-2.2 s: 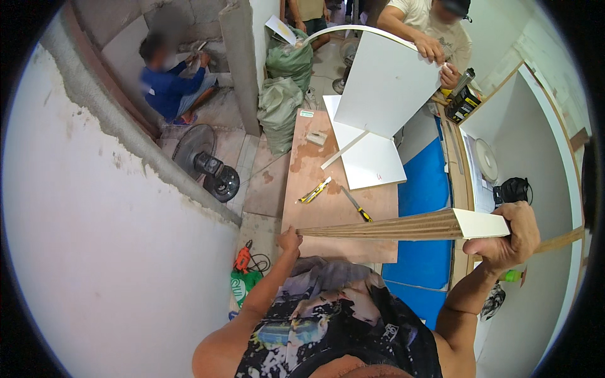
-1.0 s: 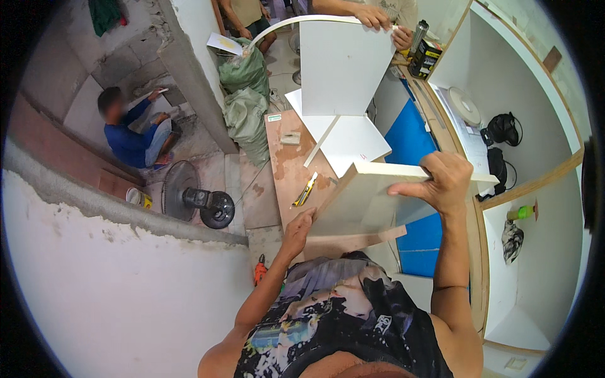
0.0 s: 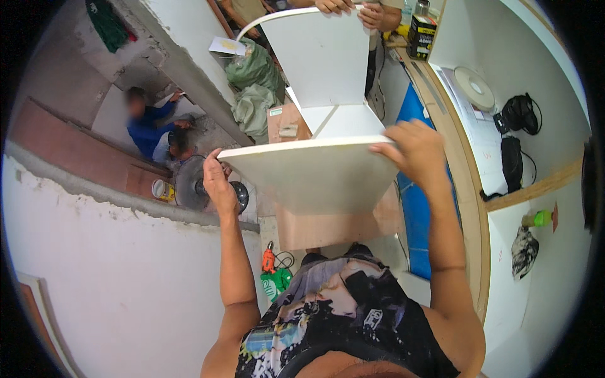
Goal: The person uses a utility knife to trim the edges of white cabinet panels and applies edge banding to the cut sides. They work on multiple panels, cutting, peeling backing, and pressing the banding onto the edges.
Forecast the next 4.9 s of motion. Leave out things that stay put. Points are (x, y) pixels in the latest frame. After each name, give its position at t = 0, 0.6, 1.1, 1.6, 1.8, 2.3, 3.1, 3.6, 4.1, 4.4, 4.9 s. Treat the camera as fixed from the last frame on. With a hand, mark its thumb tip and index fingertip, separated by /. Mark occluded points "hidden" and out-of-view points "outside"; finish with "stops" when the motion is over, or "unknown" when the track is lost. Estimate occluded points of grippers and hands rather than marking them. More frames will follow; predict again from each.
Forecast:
white cabinet panel marked 2: (317, 176) (328, 174) (325, 173) (333, 166) (360, 160) (346, 195) (200, 280) (271, 220) (289, 240) (289, 249) (281, 243)
yellow and black utility knife: (301, 178) (301, 178) (301, 178) (301, 178) (301, 178) (301, 178) (301, 178) (301, 178) (301, 178) (301, 178) (314, 174)
left hand: (209, 160)/(220, 150) (214, 158)/(217, 158) (217, 157)/(223, 154) (228, 142)/(218, 134) (338, 140)/(324, 103) (326, 187)/(293, 162) outside/(144, 323) (236, 270)/(231, 269) (250, 269)/(256, 274) (249, 277)/(261, 282) (243, 281)/(255, 289)
right hand: (374, 148)/(393, 139) (405, 143)/(400, 140) (408, 144)/(404, 143) (402, 135)/(401, 133) (406, 131)/(398, 126) (405, 190)/(399, 192) (285, 219)/(285, 233) (344, 234)/(344, 245) (337, 242)/(343, 248) (344, 247)/(353, 258) (297, 184)/(296, 179)

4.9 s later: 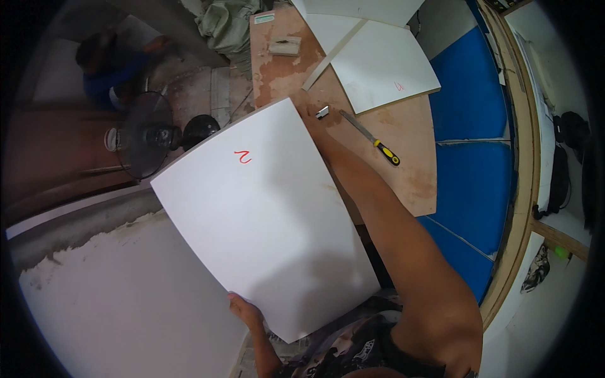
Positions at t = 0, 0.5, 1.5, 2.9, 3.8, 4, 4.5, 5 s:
white cabinet panel marked 2: (269, 217) (275, 218) (286, 174) (298, 167) (315, 171) stops
yellow and black utility knife: (320, 117) (400, 113) (414, 132) stops
short strip of edge banding: (334, 55) (334, 55) (334, 55) (368, 50) (365, 59) (357, 69) (360, 52) (431, 107)
white cabinet panel with trailing edge banding: (361, 9) (361, 9) (361, 9) (361, 9) (361, 9) outside outside outside
left hand: (229, 293)/(245, 297) (230, 290)/(246, 286) (245, 216)/(250, 216) (273, 212)/(267, 224) (332, 115)/(319, 107) (440, 9)/(447, 1) outside outside
right hand: (291, 131)/(289, 122) (403, 120)/(406, 113) (326, 159)/(346, 153) (371, 89)/(384, 90) (354, 102)/(366, 102) (341, 101)/(351, 103) (336, 101)/(341, 104) (403, 140)/(397, 139)

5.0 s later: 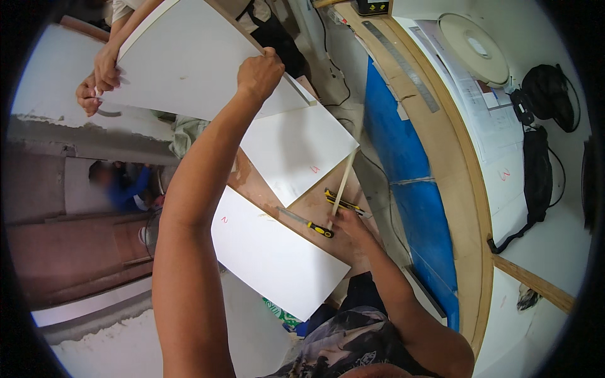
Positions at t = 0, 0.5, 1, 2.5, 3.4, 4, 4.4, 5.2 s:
white cabinet panel marked 2: (274, 255) (274, 255) (274, 255) (261, 252) (271, 261) (264, 257) (266, 250) (264, 250)
short strip of edge banding: (345, 180) (286, 139) (292, 136) stops
white cabinet panel with trailing edge banding: (194, 64) (192, 82) (251, 92) stops
left hand: (269, 69)/(270, 64) (283, 89)/(285, 69) (264, 265)/(257, 259) (248, 276)/(251, 280) (263, 288)/(261, 283) (279, 311)/(278, 308) (276, 307)/(275, 306) (365, 333)/(359, 329)
right hand: (328, 217)/(327, 216) (266, 167)/(260, 167) (268, 167)/(280, 176) (318, 261)/(328, 256) (335, 273)/(336, 268) (338, 278)/(341, 276) (333, 280)/(337, 278) (370, 306)/(365, 304)

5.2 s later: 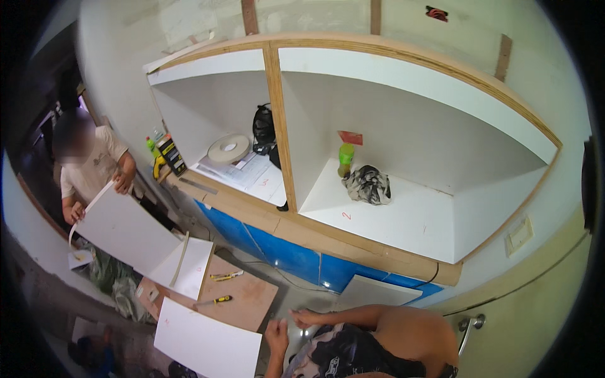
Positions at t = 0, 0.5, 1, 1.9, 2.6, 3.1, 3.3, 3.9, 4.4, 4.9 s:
wooden edge trimmer block: (153, 294) (153, 294) (153, 294) (153, 290) (212, 335) outside outside outside outside (253, 363)
left hand: (284, 322)/(282, 325) (277, 339)/(269, 341) (288, 371)/(291, 377) (164, 291)/(153, 300) (236, 329)/(215, 334) (251, 373)/(253, 377) outside outside outside (258, 362)/(264, 368)
right hand: (288, 315)/(292, 322) (288, 285)/(278, 308) (291, 329)/(303, 331) (219, 298)/(226, 296) (227, 322)/(229, 322) (253, 368)/(255, 364) (241, 362)/(233, 363) (236, 351)/(224, 354) stops

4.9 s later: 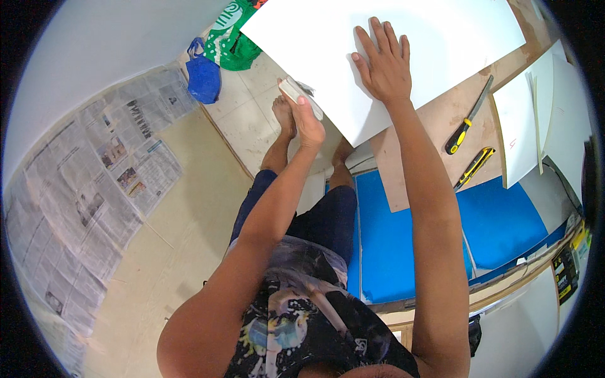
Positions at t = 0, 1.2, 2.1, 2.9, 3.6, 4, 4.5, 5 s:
wooden edge trimmer block: (301, 97) (216, 53) outside (225, 17) (285, 80) (305, 104) (249, 62) outside
left hand: (302, 96)/(286, 80) (239, 53)/(258, 34) outside (243, 20)/(233, 14) (295, 89)/(286, 72) (312, 109)/(301, 91) (247, 68)/(258, 58) outside
right hand: (355, 52)/(359, 29) (344, 54)/(365, 25) (347, 52)/(354, 20) stops

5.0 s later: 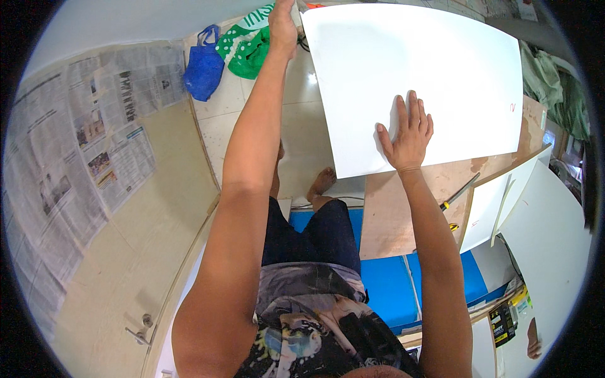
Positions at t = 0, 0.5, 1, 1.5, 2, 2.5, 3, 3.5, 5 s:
white cabinet panel marked 2: (422, 89) (422, 89) (449, 85) (450, 85) (431, 95) (439, 107) stops
wooden edge trimmer block: (295, 13) (298, 34) (325, 138) (252, 48) (275, 43) (347, 93) (409, 201) (415, 219) hidden
metal file with yellow and black handle: (454, 197) (454, 197) (454, 197) (454, 197) (454, 197) (454, 197) (454, 197) (455, 198) (270, 59)
left hand: outside (300, 33)/(289, 15) (318, 142)/(320, 127) (246, 29)/(261, 29) (282, 19)/(291, 26) (349, 96)/(357, 94) (416, 206)/(417, 199) (434, 195)/(442, 179) (266, 90)/(281, 79)
right hand: (380, 123)/(400, 97) (380, 124)/(400, 98) (388, 120)/(408, 93) (367, 133)/(394, 120) (332, 170)/(329, 170) (325, 175)/(327, 174) (362, 237)/(360, 233) (360, 236)/(357, 231) (370, 59)/(408, 56)

